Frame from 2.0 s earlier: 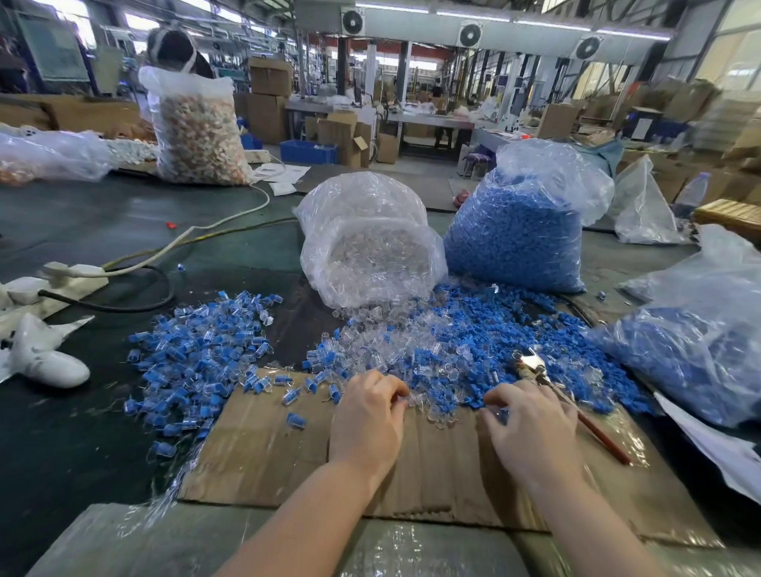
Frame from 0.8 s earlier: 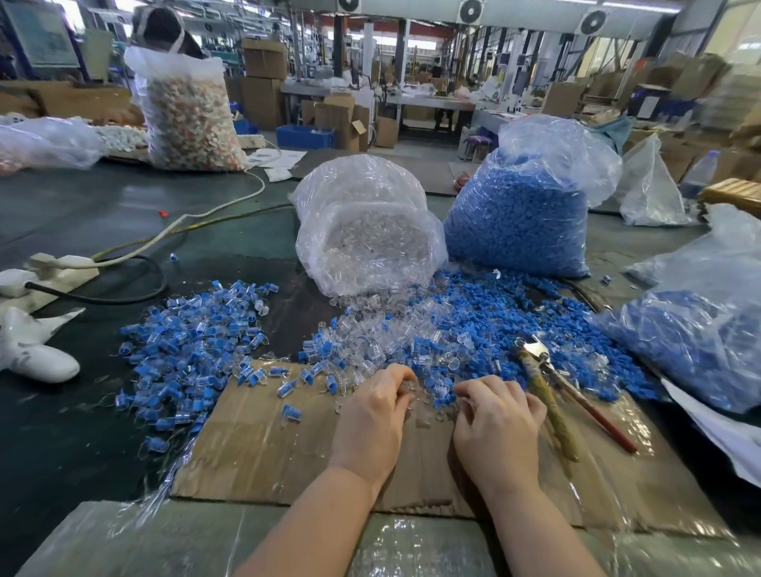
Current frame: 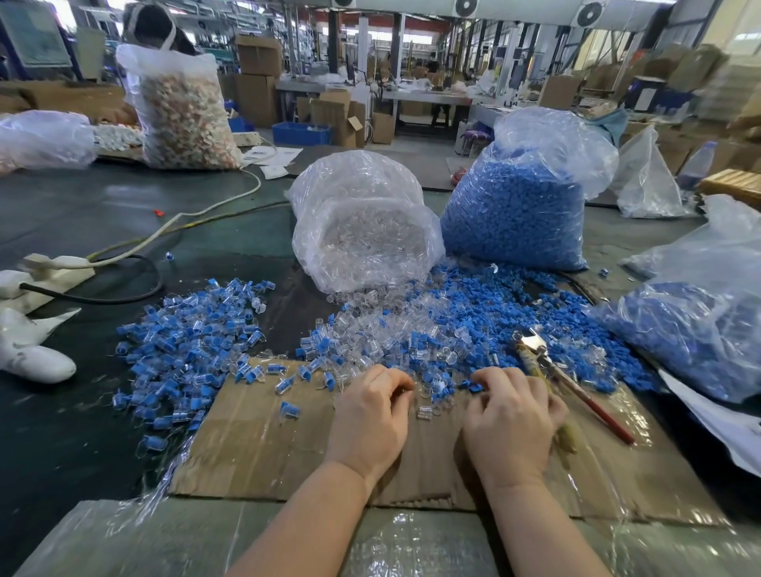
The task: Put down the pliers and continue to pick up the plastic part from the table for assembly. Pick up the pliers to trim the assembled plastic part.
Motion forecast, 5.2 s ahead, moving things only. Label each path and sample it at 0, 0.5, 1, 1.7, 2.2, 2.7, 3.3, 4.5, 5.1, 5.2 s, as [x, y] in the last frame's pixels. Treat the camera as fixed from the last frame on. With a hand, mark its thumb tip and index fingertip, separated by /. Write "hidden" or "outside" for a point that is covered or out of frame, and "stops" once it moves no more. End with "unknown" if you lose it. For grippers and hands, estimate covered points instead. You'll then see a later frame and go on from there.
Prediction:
pliers with red and taped yellow handles: [554, 377] [554, 377] [554, 377] [554, 377] [554, 377] [554, 377] [541, 365] [439, 401] stops
small blue and clear plastic part: hidden hidden hidden [426, 393] [423, 396] [423, 397] [417, 396] [391, 355] stops
left hand: [415, 386]/[419, 380] [415, 386]/[423, 372] [418, 389]/[425, 378] [418, 393]/[424, 386] [420, 393]/[427, 387] [419, 394]/[426, 389] [418, 395]/[423, 392] [383, 354]/[384, 352] [376, 350]/[378, 346] [377, 350]/[379, 347]
right hand: [478, 401]/[473, 386] [490, 357]/[485, 347] [478, 352]/[478, 357] [430, 402]/[438, 407] [426, 409]/[433, 413] [416, 413]/[418, 395] [521, 371]/[565, 358] [445, 431]/[446, 432] [450, 454]/[446, 438] [444, 451]/[450, 437]

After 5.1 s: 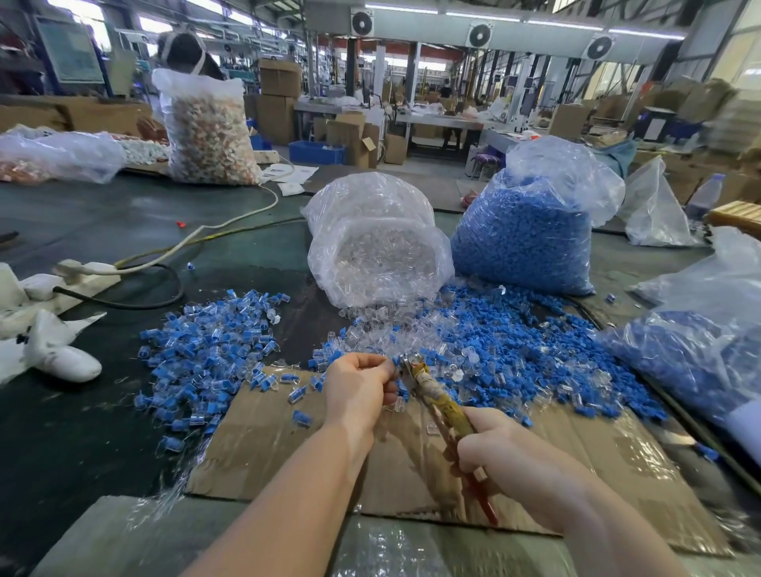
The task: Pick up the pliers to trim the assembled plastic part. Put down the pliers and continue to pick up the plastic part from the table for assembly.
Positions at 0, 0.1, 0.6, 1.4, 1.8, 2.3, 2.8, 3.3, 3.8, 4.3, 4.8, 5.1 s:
pliers with red and taped yellow handles: [445, 413] [446, 414] [446, 413] [488, 385] [543, 401] [539, 389] [557, 404] stops
left hand: [387, 364]/[389, 360] [388, 364]/[390, 362] [392, 369]/[392, 366] [358, 358]/[361, 357] [277, 357]/[284, 344] [426, 395]/[429, 384] [428, 403]/[431, 388] [422, 405]/[428, 400] stops
right hand: [456, 467]/[453, 451] [451, 464]/[457, 450] [463, 470]/[426, 442] [482, 442]/[473, 385] [523, 416]/[557, 388] [529, 401]/[553, 383] [467, 397]/[460, 388] [455, 402]/[452, 400] [469, 424]/[461, 409] [446, 406]/[460, 415] [447, 416]/[456, 410] [458, 427]/[455, 407]

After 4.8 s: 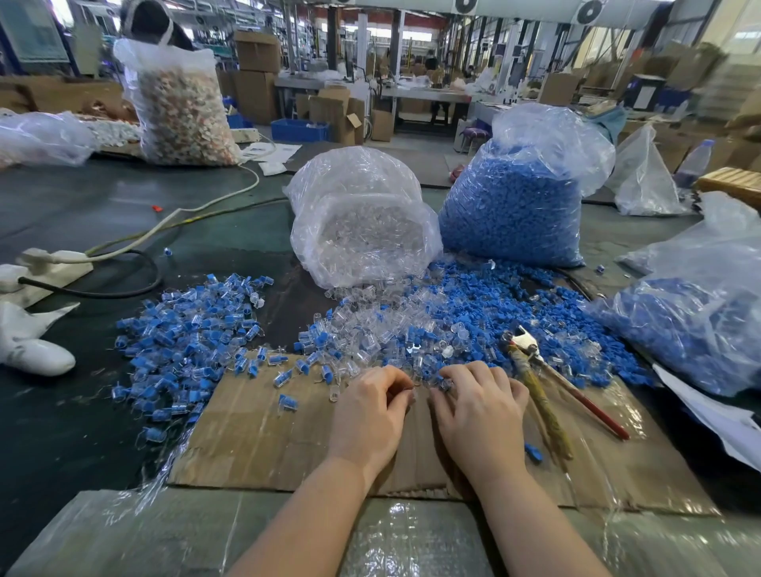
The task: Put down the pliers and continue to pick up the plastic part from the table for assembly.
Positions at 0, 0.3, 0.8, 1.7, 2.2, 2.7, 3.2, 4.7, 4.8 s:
left hand: [412, 386]/[416, 384] [413, 386]/[417, 383] [411, 385]/[417, 383] [406, 383]/[412, 382] [408, 383]/[414, 381] [408, 385]/[414, 380] [410, 386]/[414, 383] [416, 391]/[434, 382] [422, 394]/[439, 387]
right hand: [437, 393]/[446, 386] [448, 403]/[445, 384] [430, 390]/[440, 370] [436, 397]/[426, 382] [448, 403]/[435, 383] [448, 398]/[438, 388] [457, 395]/[450, 381] [451, 395]/[445, 393] [453, 396]/[447, 384]

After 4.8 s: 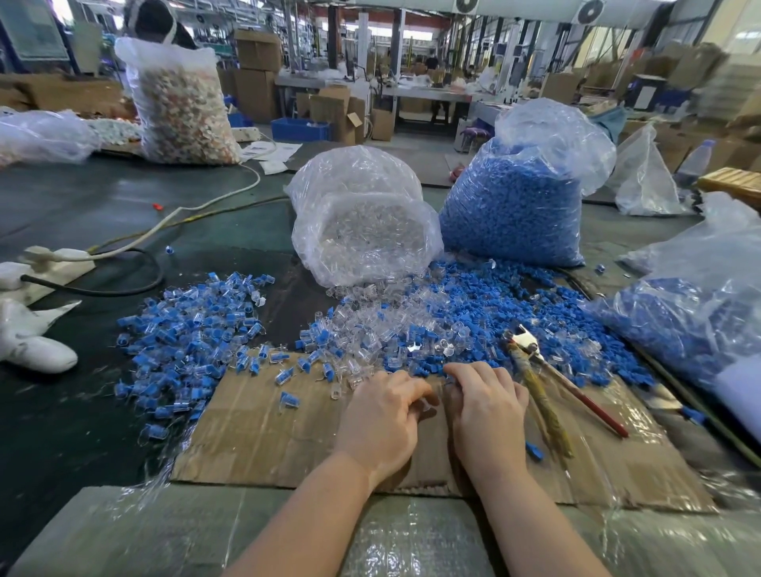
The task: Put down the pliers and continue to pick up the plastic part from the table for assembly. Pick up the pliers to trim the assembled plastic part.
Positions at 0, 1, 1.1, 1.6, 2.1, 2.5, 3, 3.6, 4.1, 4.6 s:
pliers with red and taped yellow handles: [547, 375] [547, 375] [547, 375] [547, 375] [547, 375] [547, 375] [547, 375] [536, 366] [498, 334] [430, 373]
small blue and clear plastic part: hidden [421, 388] [420, 387] [420, 390] [420, 390] [422, 388] [423, 390] [417, 384] [406, 356] [380, 331]
left hand: [423, 392]/[439, 385] [417, 391]/[424, 385] [413, 386]/[423, 383] [408, 383]/[424, 381] [416, 388]/[423, 386] [415, 386]/[420, 383] [419, 385]/[421, 384] [415, 382]/[416, 380] [403, 354]/[405, 351] [373, 330]/[376, 330]
right hand: [454, 394]/[447, 382] [423, 394]/[433, 402] [420, 394]/[429, 399] [411, 396]/[413, 385] [411, 392]/[414, 389] [419, 399]/[422, 389] [418, 400]/[419, 387] [530, 384]/[570, 378] [499, 346]/[510, 374] [422, 407]/[427, 404]

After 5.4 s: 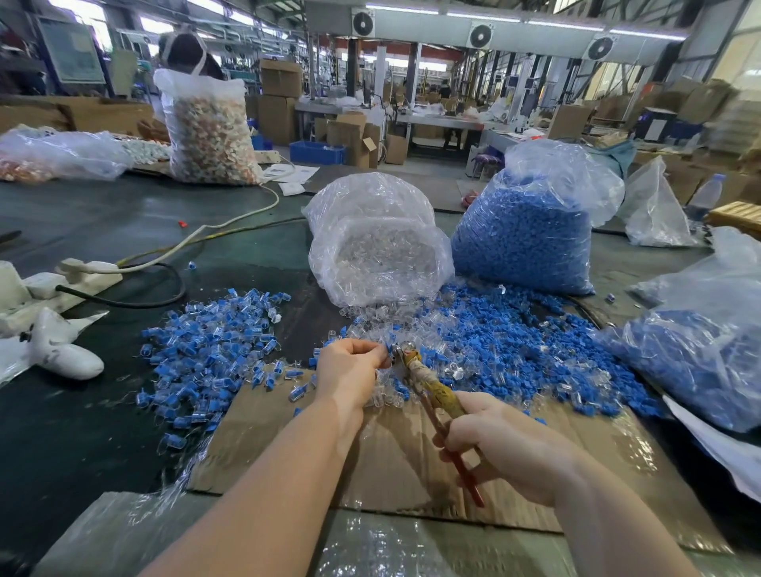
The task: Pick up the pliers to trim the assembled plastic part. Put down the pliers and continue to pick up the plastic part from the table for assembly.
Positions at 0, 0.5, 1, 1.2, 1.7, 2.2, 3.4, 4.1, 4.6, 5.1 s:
pliers with red and taped yellow handles: [438, 397] [440, 400] [497, 372] [531, 373] [525, 378] [543, 392] stops
left hand: [382, 345]/[387, 346] [387, 353]/[392, 355] [305, 336]/[310, 337] [277, 347]/[279, 341] [403, 387]/[406, 373] [402, 392]/[405, 383] [410, 404]/[420, 400] [411, 403]/[418, 397] [413, 403]/[423, 400] [417, 407]/[420, 402]
right hand: [444, 445]/[444, 430] [450, 444]/[446, 436] [487, 410]/[499, 370] [512, 390]/[551, 366] [501, 387]/[524, 363] [454, 397]/[452, 402] [428, 402]/[437, 414] [418, 408]/[414, 396] [417, 408]/[413, 399] [443, 398]/[447, 379]

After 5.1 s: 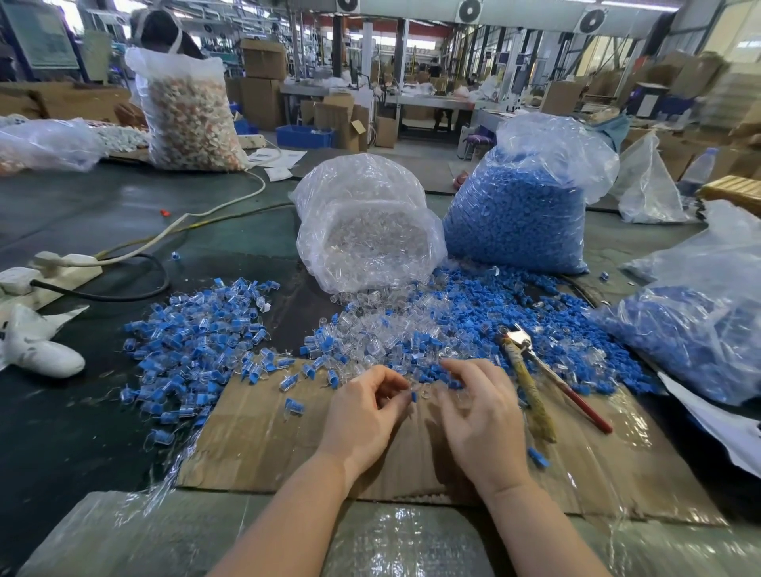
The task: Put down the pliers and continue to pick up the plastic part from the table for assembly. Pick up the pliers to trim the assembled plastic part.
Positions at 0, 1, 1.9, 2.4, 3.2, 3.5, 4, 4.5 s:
pliers with red and taped yellow handles: [539, 374] [519, 354] [432, 374] [432, 374] [432, 377] [432, 376] [429, 378] [426, 382]
small blue and clear plastic part: [414, 396] [412, 388] [381, 335] [381, 332] [382, 333] [380, 328] [383, 336] [383, 339]
left hand: [412, 393]/[414, 388] [409, 386]/[410, 380] [377, 334]/[379, 331] [373, 331]/[376, 328] [374, 336]/[376, 332] [371, 335]/[374, 330] [373, 335]/[375, 330] [374, 341]/[377, 335]
right hand: [437, 383]/[441, 363] [520, 375]/[546, 367] [437, 412]/[430, 400] [447, 425]/[426, 401] [451, 430]/[435, 407] [452, 427]/[431, 405] [451, 430]/[430, 406] [443, 432]/[431, 415]

